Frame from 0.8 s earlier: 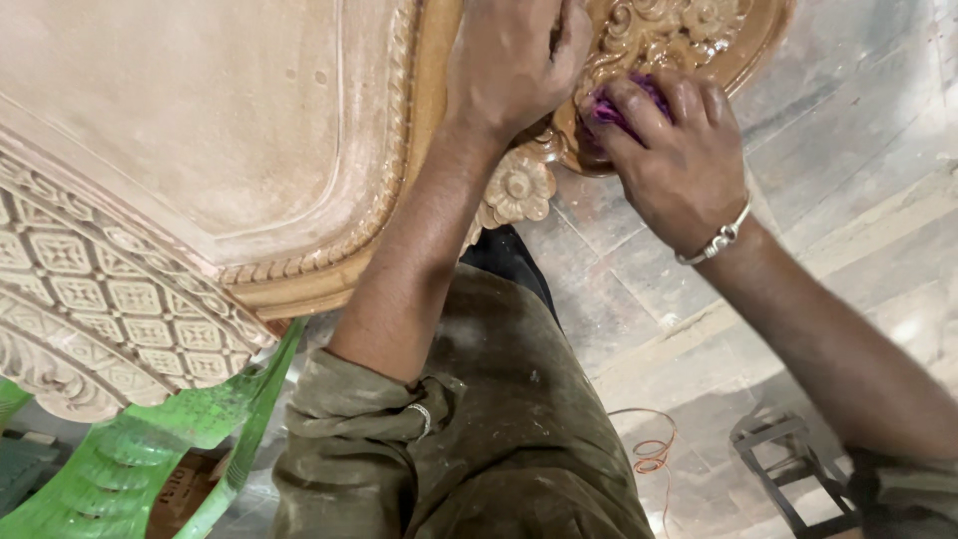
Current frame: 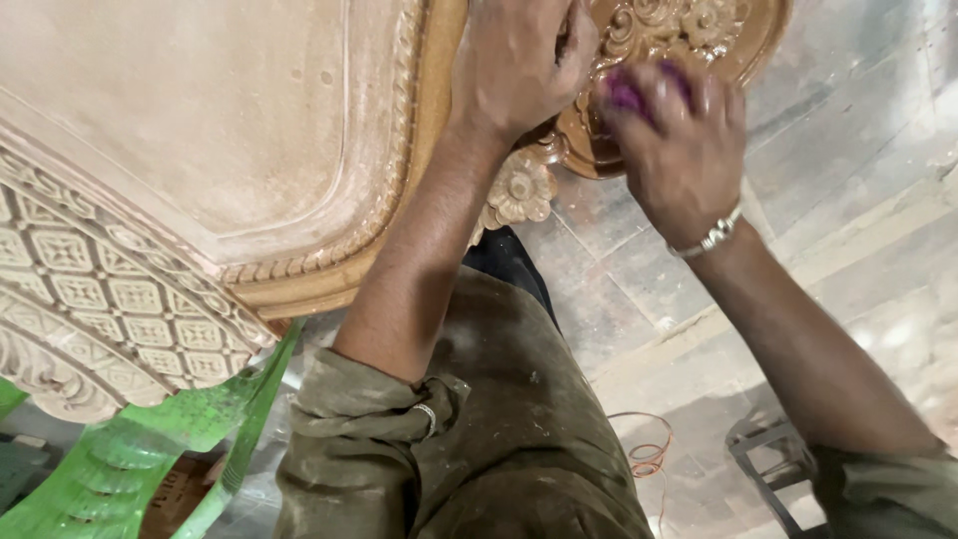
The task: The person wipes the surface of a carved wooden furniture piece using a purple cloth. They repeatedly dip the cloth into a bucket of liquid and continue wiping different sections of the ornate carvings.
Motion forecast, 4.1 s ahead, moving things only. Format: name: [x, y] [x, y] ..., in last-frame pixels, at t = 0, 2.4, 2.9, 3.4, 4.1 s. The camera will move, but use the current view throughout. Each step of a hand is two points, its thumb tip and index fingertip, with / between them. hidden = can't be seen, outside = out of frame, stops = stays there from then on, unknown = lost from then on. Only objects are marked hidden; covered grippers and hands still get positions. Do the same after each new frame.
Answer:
purple cloth: [644, 90] [696, 61] [660, 51] [651, 20] outside
right hand: [627, 111]/[619, 94] [672, 96]/[670, 77] [657, 66]/[655, 48] [646, 61]/[646, 30] outside

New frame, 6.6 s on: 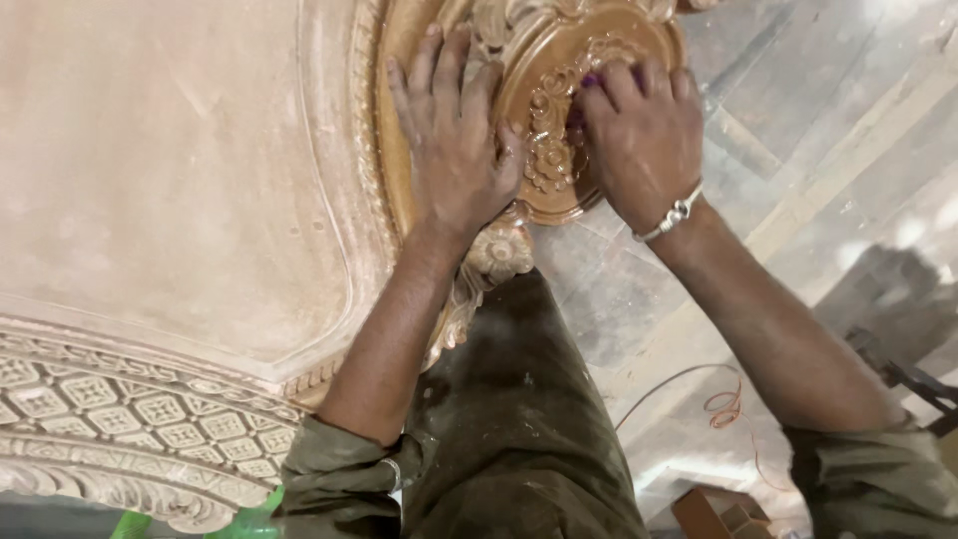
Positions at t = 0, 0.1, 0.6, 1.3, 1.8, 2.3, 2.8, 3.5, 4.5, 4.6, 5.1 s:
purple cloth: [602, 93] [609, 82] [644, 64] [629, 32] [645, 49] [661, 99] [643, 96] [651, 88] [579, 100] [578, 106] [661, 63]
left hand: [505, 116]/[493, 59] [505, 116]/[492, 59] [505, 122]/[496, 61] [511, 116]/[502, 57] [511, 113]/[503, 55] [516, 110]/[508, 50] [517, 113]/[507, 49] [506, 111]/[494, 54] [493, 119]/[469, 53] stops
right hand: [598, 106]/[605, 90] [600, 108]/[604, 93] [641, 55]/[642, 45] [628, 64]/[625, 50] [633, 71]/[654, 21] [677, 92]/[671, 61] [622, 115]/[646, 78] [636, 91]/[650, 62] [586, 121]/[591, 84] [582, 109]/[588, 89] [641, 72]/[639, 41]

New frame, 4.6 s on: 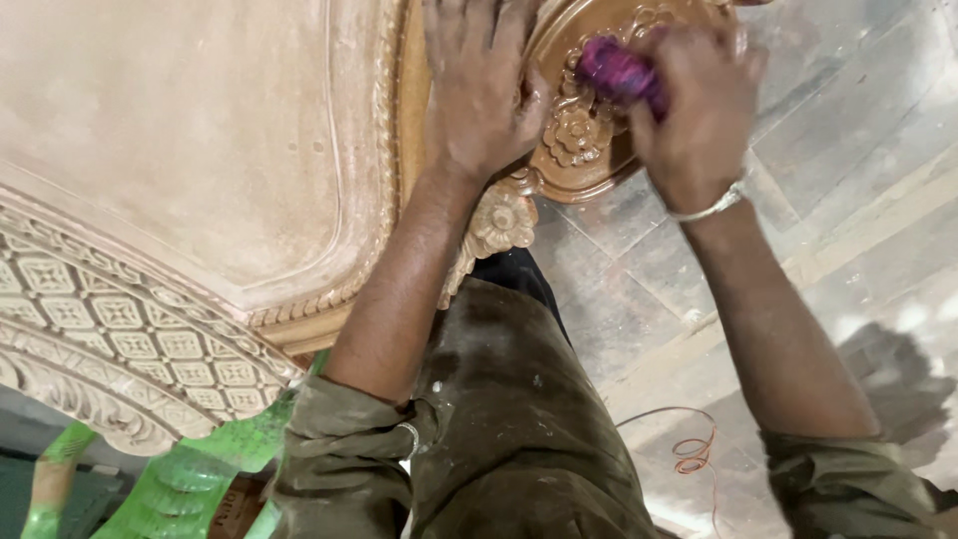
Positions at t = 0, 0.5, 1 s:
purple cloth: [623, 75] [723, 37] [641, 83]
right hand: [626, 80]/[638, 57] [700, 44]/[704, 8] [656, 98]/[652, 71]

